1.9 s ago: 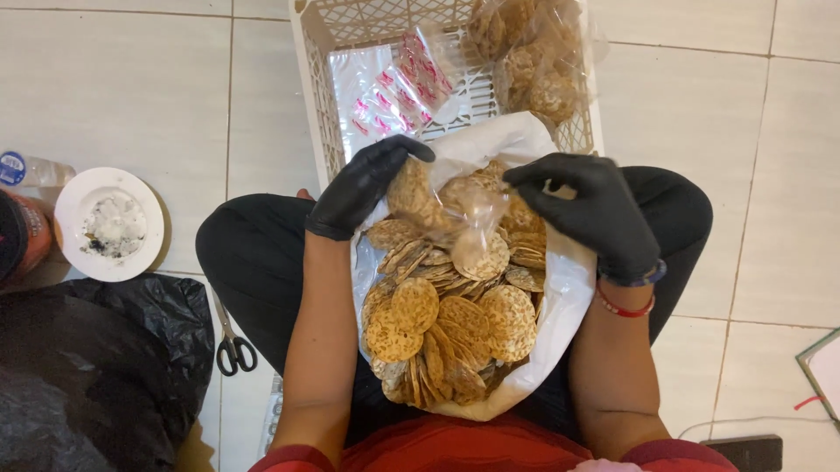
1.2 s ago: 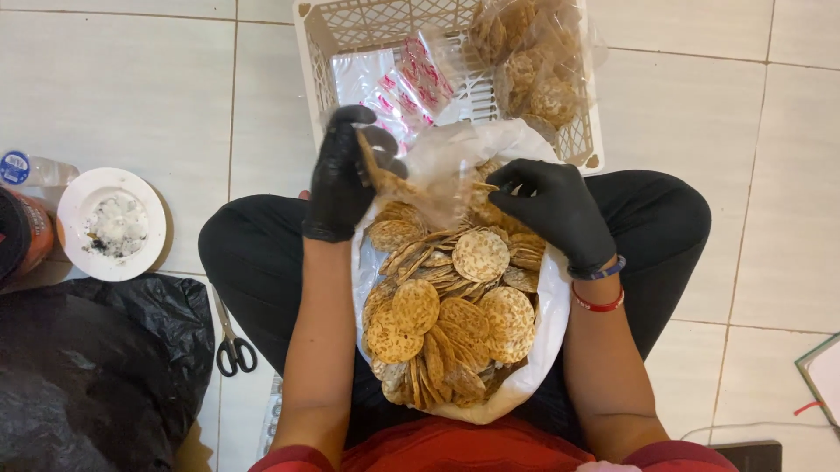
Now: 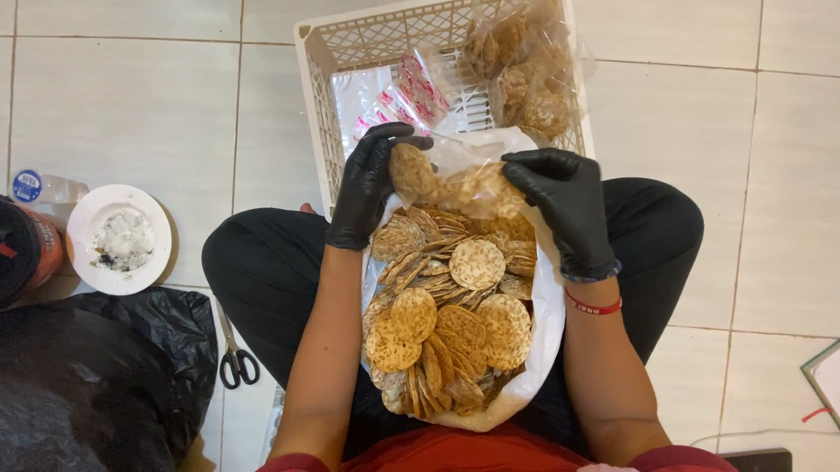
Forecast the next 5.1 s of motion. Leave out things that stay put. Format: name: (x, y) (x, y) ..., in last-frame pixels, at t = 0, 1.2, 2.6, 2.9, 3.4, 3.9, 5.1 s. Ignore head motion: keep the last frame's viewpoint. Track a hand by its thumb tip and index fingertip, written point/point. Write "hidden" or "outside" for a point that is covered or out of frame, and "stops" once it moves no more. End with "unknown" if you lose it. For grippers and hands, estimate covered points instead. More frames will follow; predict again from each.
small clear plastic bag of chips: (449, 180) (446, 187) (429, 165) (422, 153) (407, 138) (400, 146) (403, 172)
golden-brown tempeh chip: (486, 187) (460, 191) (426, 155) (422, 143) (405, 130) (396, 136) hidden
pair of round tempeh chips: hidden hidden hidden hidden (435, 216) (464, 204) (482, 209)
left hand: (392, 142)/(412, 133) (383, 139)/(403, 129) (405, 190)/(372, 125) (347, 143)/(366, 119) (329, 137)/(355, 118) (330, 137)/(350, 117) (343, 141)/(368, 124)
right hand: (497, 169)/(509, 160) (489, 188)/(507, 139) (509, 193)/(493, 179) (437, 254)/(450, 223) (443, 223)/(451, 205) (485, 206)/(487, 193) (499, 200)/(499, 187)

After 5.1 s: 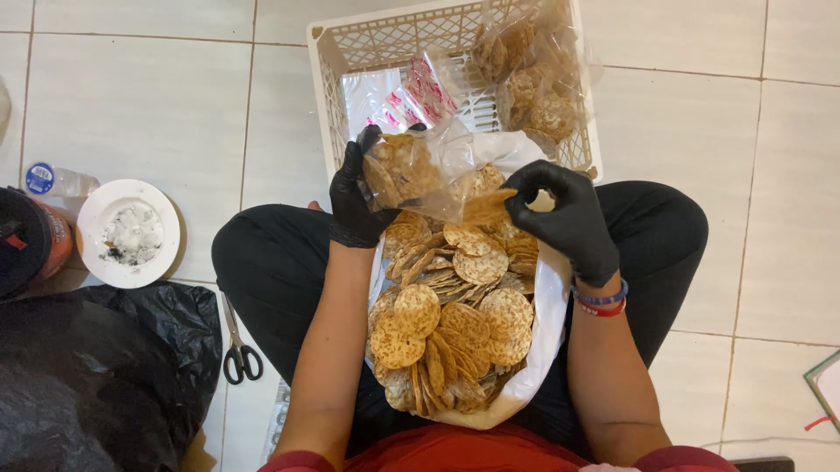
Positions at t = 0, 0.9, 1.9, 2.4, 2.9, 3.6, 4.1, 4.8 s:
small clear plastic bag of chips: (413, 170) (430, 191) (447, 186) (455, 176) (439, 164) (424, 164) (439, 173) (462, 183)
pair of round tempeh chips: (491, 207) (524, 220) (511, 187) (474, 177) (436, 164) hidden hidden hidden
small round tempeh chip: (467, 239) (467, 239) (467, 239) (467, 239) (467, 239) (471, 235) (539, 171) (515, 167)
left hand: (355, 139)/(380, 122) (382, 142)/(413, 132) (399, 149)/(435, 142) (384, 138)/(418, 122) (380, 141)/(411, 120) (368, 141)/(400, 124) (383, 143)/(414, 136) (412, 160)/(435, 140)
right hand: (508, 199)/(509, 186) (535, 208)/(555, 201) (547, 161)/(573, 155) (521, 169)/(526, 166) (482, 194)/(492, 158) (473, 248)/(476, 215) (553, 162)/(569, 153) (524, 162)/(542, 158)

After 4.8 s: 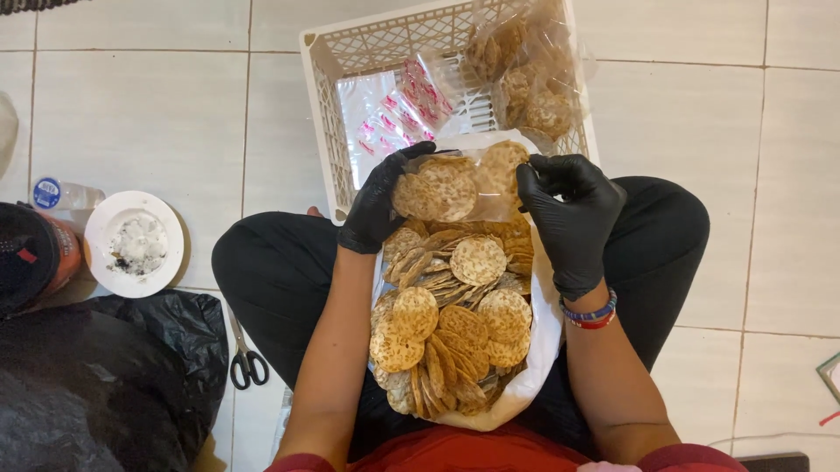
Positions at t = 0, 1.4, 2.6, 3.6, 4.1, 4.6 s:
small clear plastic bag of chips: (453, 186) (446, 183) (436, 172) (409, 182) (419, 176) (426, 177)
small round tempeh chip: (504, 169) (483, 169) (457, 164) hidden hidden hidden
pale speckled round tempeh chip: (478, 260) (478, 260) (478, 260) (476, 261) (475, 256) (497, 236)
left hand: (404, 165)/(426, 144) (380, 148)/(416, 128) (363, 140)/(397, 120) (348, 145)/(375, 125) (353, 144)/(384, 122) (353, 142)/(388, 122)
right hand: (514, 164)/(531, 160) (498, 173)/(497, 165) (513, 174)/(513, 166) (458, 289)/(462, 229) (458, 285)/(470, 230) (490, 234)/(486, 218)

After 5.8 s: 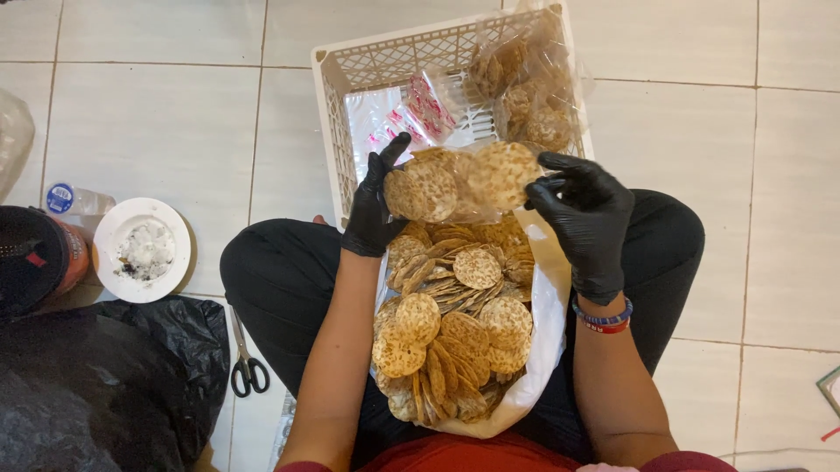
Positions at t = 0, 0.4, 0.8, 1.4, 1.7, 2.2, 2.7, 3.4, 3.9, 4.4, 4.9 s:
small clear plastic bag of chips: (441, 185) (443, 177) (446, 182) (446, 184) (449, 187) (427, 175) (442, 181) (448, 180) (450, 177) (451, 179) (455, 184)
pale speckled round tempeh chip: (504, 174) (493, 165) (494, 171) (491, 177) (494, 178) (541, 162) (510, 168) (505, 176) (506, 170) (495, 169) (483, 179)
left hand: (374, 150)/(408, 132) (414, 183)/(407, 133) (435, 204)/(410, 138) (420, 198)/(412, 142) (427, 192)/(421, 141) (372, 145)/(403, 125) (379, 149)/(409, 134) (386, 145)/(423, 131) (390, 147)/(430, 132) stops
right hand: (523, 187)/(548, 155) (520, 177)/(535, 150) (516, 177)/(533, 157) (520, 171)/(528, 154) (519, 174)/(528, 156) (564, 160)/(575, 142) (537, 169)/(555, 154) (531, 182)/(555, 168) (535, 175)/(558, 163) (527, 172)/(543, 158) (514, 172)/(529, 158)

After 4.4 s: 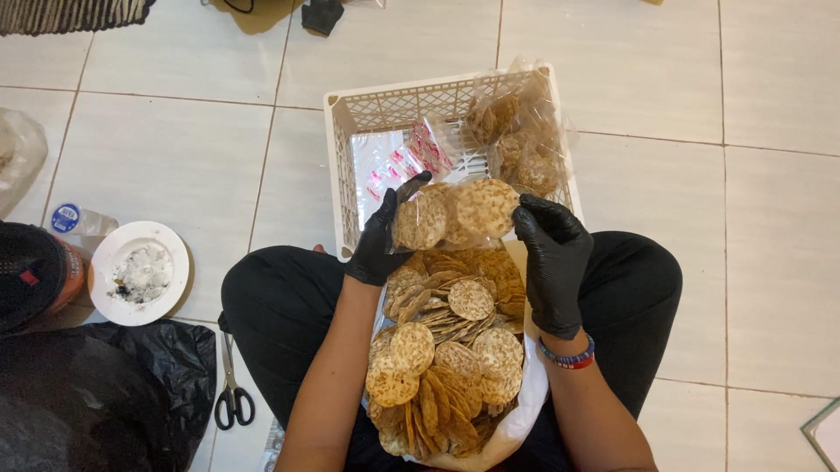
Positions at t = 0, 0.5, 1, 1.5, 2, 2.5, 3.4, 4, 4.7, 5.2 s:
small clear plastic bag of chips: (446, 215) (450, 219) (442, 215) (436, 214) (436, 214) (438, 211) (433, 209) (468, 202) (490, 142) (503, 151)
pale speckled round tempeh chip: (487, 207) (476, 215) (454, 213) (445, 211) hidden hidden hidden hidden hidden hidden
left hand: (390, 185)/(427, 174) (392, 188)/(426, 174) (389, 187)/(420, 168) (381, 180)/(413, 169) (384, 172)/(414, 164) (387, 171)/(417, 164) (378, 181)/(415, 167) (404, 198)/(437, 181) (375, 191)/(413, 168) (381, 187)/(414, 167)
right hand: (515, 211)/(530, 199) (504, 210)/(518, 199) (515, 208)/(515, 201) (481, 251)/(489, 245) (482, 253)/(498, 253) (459, 258)/(476, 246) (490, 218)/(481, 216) (517, 181)/(514, 182) (515, 117)/(513, 118) (525, 121)/(528, 117)

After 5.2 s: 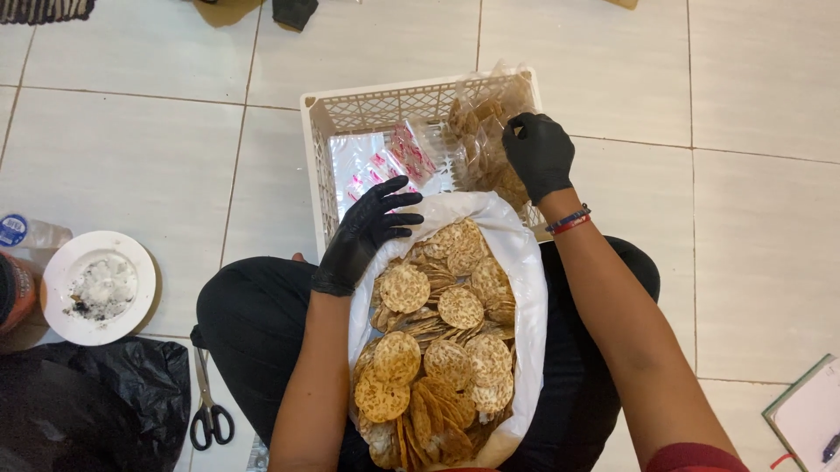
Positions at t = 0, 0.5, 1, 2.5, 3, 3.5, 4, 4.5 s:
clear plastic packet with pink print: (402, 156) (402, 156) (402, 156) (402, 156) (433, 157) (442, 165) (490, 212) (517, 304)
left hand: (370, 200)/(402, 176) (389, 205)/(389, 191) (363, 199)/(363, 193) (399, 149)/(402, 135) (427, 150)/(417, 112) (424, 146)/(423, 124) (441, 192)/(455, 162) (436, 244)/(451, 225)
right hand: (510, 127)/(513, 124) (471, 221)/(468, 209) (460, 221)/(454, 214) (483, 203)/(475, 194) (485, 201)/(475, 194) (483, 201)/(475, 194) (494, 205)/(513, 165) (497, 262)/(500, 248)

